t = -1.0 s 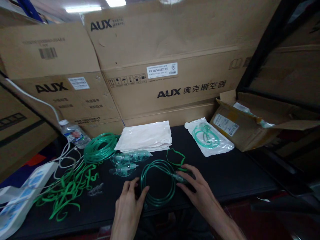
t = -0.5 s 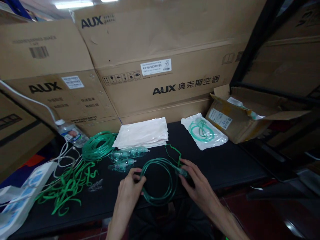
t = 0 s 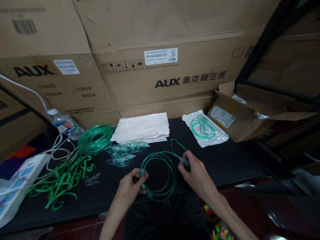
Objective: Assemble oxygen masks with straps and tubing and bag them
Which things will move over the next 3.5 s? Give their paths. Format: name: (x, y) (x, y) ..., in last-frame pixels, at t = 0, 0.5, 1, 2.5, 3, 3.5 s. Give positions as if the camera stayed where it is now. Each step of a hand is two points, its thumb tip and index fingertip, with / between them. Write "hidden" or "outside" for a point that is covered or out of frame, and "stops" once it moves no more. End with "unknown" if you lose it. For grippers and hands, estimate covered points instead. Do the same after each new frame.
green oxygen mask with strap and coiled tubing: (163, 172) (162, 170) (161, 166) (172, 200) (177, 209) (183, 211)
left hand: (150, 173)/(147, 174) (148, 170)/(147, 171) (149, 167)/(149, 170) (169, 212)/(170, 211) (170, 214)/(169, 214) (181, 222)/(183, 223)
right hand: (181, 163)/(182, 162) (172, 169)/(180, 180) (174, 150)/(174, 162) (177, 207)/(177, 202) (186, 216)/(181, 202) (191, 217)/(182, 204)

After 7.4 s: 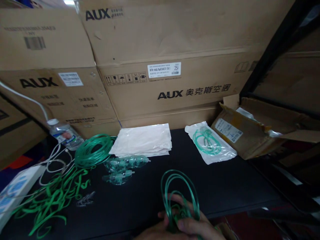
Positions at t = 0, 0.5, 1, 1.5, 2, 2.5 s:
green oxygen mask with strap and coiled tubing: (180, 203) (199, 187) (200, 185) (200, 187) (201, 189) (201, 190)
right hand: (182, 224)/(167, 197) (193, 187)/(189, 175) (196, 187)/(189, 174) stops

